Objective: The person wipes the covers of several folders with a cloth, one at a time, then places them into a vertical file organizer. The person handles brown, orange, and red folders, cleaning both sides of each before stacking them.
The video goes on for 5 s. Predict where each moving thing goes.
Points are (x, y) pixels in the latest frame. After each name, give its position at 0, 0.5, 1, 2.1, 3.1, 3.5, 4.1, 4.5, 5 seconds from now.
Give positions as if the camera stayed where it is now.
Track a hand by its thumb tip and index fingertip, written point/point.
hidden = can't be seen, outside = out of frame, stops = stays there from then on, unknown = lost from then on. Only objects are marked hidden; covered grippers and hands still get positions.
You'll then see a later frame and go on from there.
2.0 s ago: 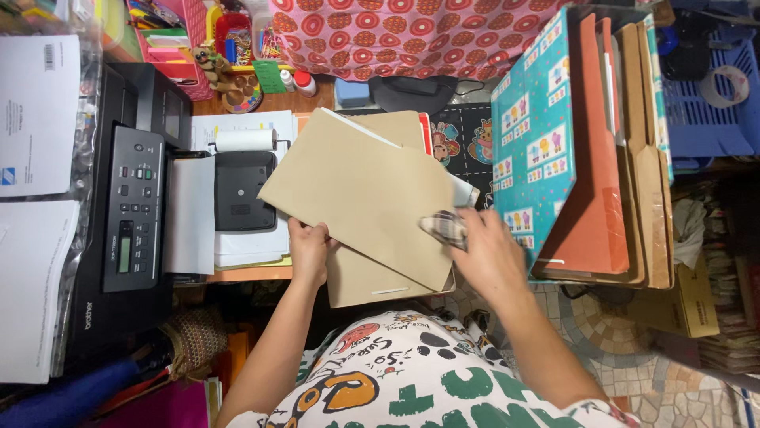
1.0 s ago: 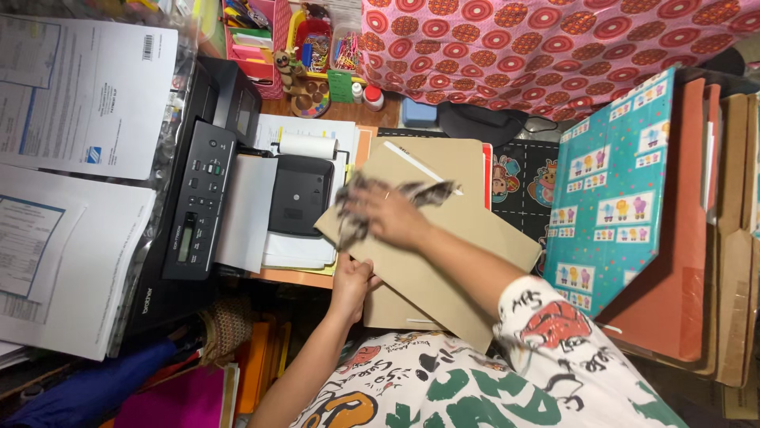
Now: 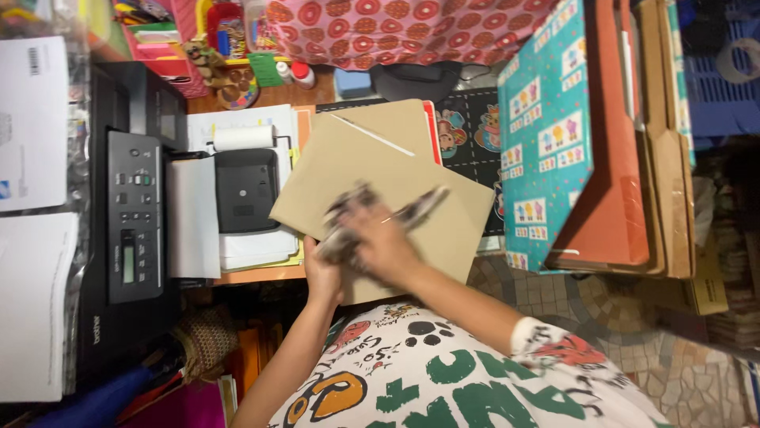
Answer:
plaid cloth: (362, 218) (468, 184) (454, 221) (362, 134) (476, 208) (534, 258) stops
manila folder with papers: (380, 202) (374, 202) (371, 200) (374, 201) (339, 189) (335, 180) (560, 160) (752, 230) (601, 110)
left hand: (336, 240)/(327, 229) (335, 245)/(324, 226) (328, 238)/(321, 222) (334, 229)/(329, 219) (300, 231)/(294, 219) (281, 233)/(276, 209) (459, 181)/(421, 138) (603, 161)/(599, 130) (460, 149)/(451, 112)
right hand: (367, 246)/(350, 220) (461, 196)/(470, 173) (446, 244)/(441, 213) (343, 163)/(349, 130) (470, 222)/(479, 186) (435, 233)/(437, 222) (607, 302)/(626, 285) (749, 355)/outside (690, 269)/outside

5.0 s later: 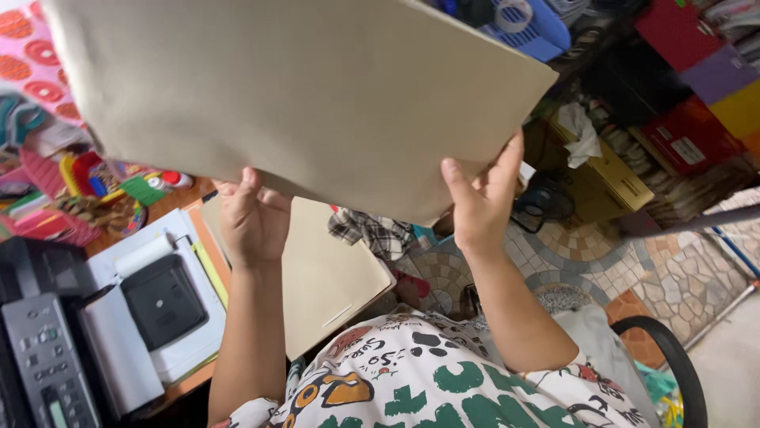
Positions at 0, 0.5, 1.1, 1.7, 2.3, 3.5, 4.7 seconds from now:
manila folder with papers: (309, 95) (196, 217) (332, 189) (484, 124) (435, 119) (417, 151) (411, 175)
bunch of orange and brown folders: (434, 115) (434, 115) (434, 115) (434, 115) hidden (449, 142) (430, 146)
left hand: (251, 170)/(228, 149) (171, 272)/(144, 256) (298, 276)/(306, 240) (470, 190)/(442, 115) (460, 204)/(432, 148) (416, 162)/(446, 121) (400, 168)/(415, 154)
right hand: (449, 166)/(505, 115) (276, 238)/(274, 177) (387, 220)/(388, 188) (514, 214)/(521, 201) (473, 211)/(482, 193) (447, 234)/(457, 214) (429, 252)/(437, 245)

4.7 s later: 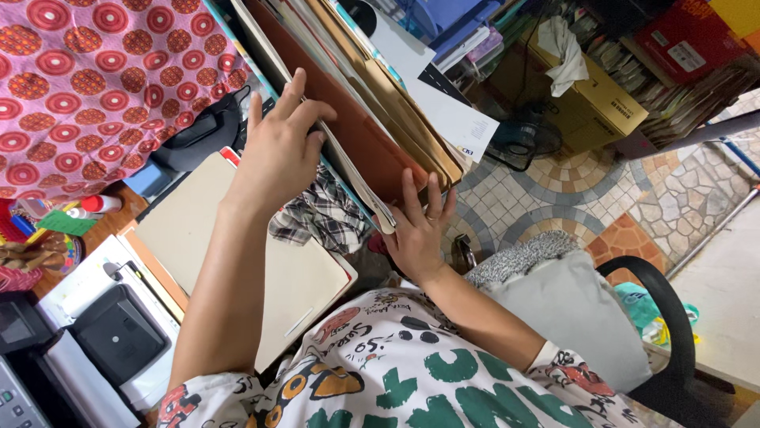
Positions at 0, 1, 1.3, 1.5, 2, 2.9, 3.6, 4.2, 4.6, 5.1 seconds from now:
manila folder with papers: (330, 143) (327, 122) (324, 130) (324, 128) (322, 122) (310, 105) (301, 108) (309, 102) (306, 113) (355, 175)
bunch of orange and brown folders: (362, 101) (374, 110) (367, 113) (371, 113) (366, 108) (347, 86) (337, 93) (344, 82) stops
left hand: (315, 138)/(327, 118) (418, 239)/(351, 178) (402, 221)/(348, 180) (387, 222)/(347, 179) (391, 220)/(359, 183) (351, 161)/(387, 159) (340, 156)/(367, 156) (354, 147)/(338, 129) (346, 177)/(346, 148) (252, 288)/(212, 282)
right hand: (380, 219)/(389, 209) (414, 224)/(425, 197) (412, 228)/(411, 204) (414, 237)/(419, 202) (394, 213)/(414, 174) (438, 181)/(420, 145) (447, 129)/(399, 123) (421, 135)/(410, 100) (342, 202)/(328, 160) (296, 237)/(267, 213)

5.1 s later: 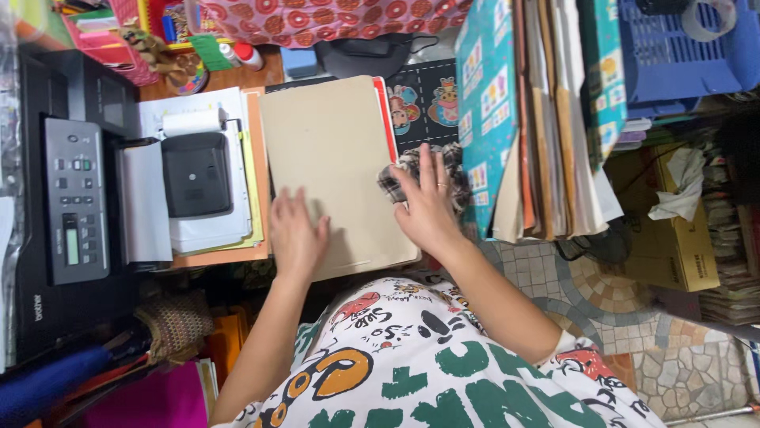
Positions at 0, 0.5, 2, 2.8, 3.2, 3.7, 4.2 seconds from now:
plaid cloth: (422, 176) (400, 174) (330, 206) (393, 161) (413, 144) (417, 145) (386, 151)
manila folder with labeled tab: (338, 176) (338, 181) (337, 174) (333, 180) (335, 175) (324, 159) (202, 130)
left hand: (328, 215)/(302, 186) (309, 229)/(288, 213) (299, 241)/(299, 215) (300, 242)/(297, 212) (336, 286)/(346, 223) (324, 258)/(337, 227) (187, 236)/(179, 209)
right hand: (400, 202)/(393, 165) (413, 180)/(401, 157) (309, 239)/(292, 214) (371, 162)/(368, 135) (414, 143)/(421, 118) (421, 146)/(427, 121) (391, 144)/(390, 122)

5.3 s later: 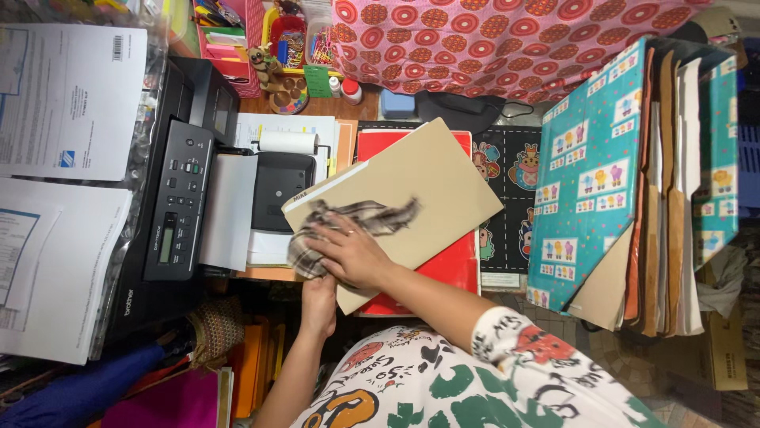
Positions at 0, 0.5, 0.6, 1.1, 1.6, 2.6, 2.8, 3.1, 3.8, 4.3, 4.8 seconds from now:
plaid cloth: (338, 231) (471, 172) (482, 176) (447, 220) (457, 225) stops
manila folder with labeled tab: (394, 212) (368, 217) (369, 215) (308, 183) (434, 160) (745, 334) (741, 347) (743, 387) (754, 356) (747, 246) (728, 207)
left hand: (336, 267)/(336, 252) (323, 268)/(326, 251) (320, 269)/(324, 252) (277, 277)/(278, 264) (388, 295)/(390, 259) (638, 340)/(654, 276) (645, 344)/(659, 284) (656, 313)/(666, 265) (656, 298)/(636, 242) (644, 308)/(621, 257) (706, 266)/(679, 219)
right hand: (332, 257)/(313, 237) (454, 169)/(454, 146) (467, 176)/(465, 154) (428, 223)/(431, 197) (380, 270)/(413, 218) outside outside outside outside (705, 377)/(729, 358) (698, 339)/(706, 314)

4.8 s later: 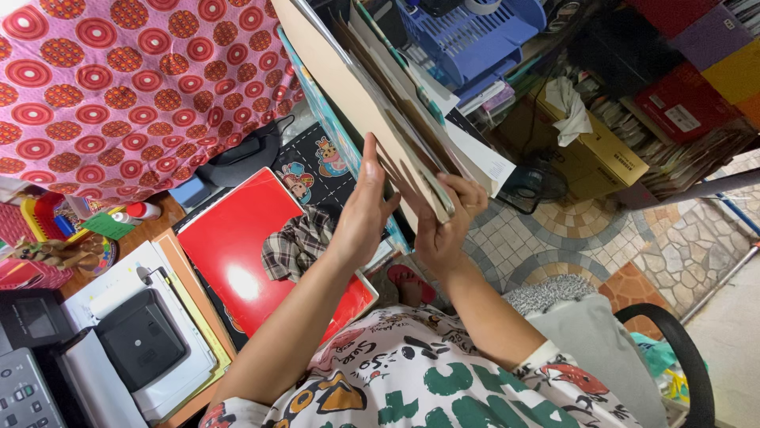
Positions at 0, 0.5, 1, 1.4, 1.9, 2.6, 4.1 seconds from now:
plaid cloth: (299, 245) (299, 245) (299, 245) (299, 245) (299, 245) (299, 245) (275, 245)
manila folder with papers: (402, 190) (402, 190) (402, 190) (402, 190) (356, 101) (355, 113) (375, 158)
manila folder with labeled tab: (356, 113) (351, 111) (346, 108) (337, 110) (345, 106) (344, 118) (394, 187)
bunch of orange and brown folders: (404, 119) (394, 107) (386, 91) (377, 82) (386, 95) (381, 102) (379, 102)
left hand: (367, 162)/(367, 135) (390, 158)/(367, 148) (381, 125)/(347, 111) (368, 111)/(343, 102) (393, 115)/(357, 106) (385, 161)/(373, 158) (264, 311)/(235, 310)
right hand: (427, 205)/(426, 183) (421, 220)/(428, 211) (418, 208)/(424, 200) (403, 197)/(403, 169) (433, 125)/(438, 92) (419, 147)/(426, 95) (298, 249)/(280, 225)

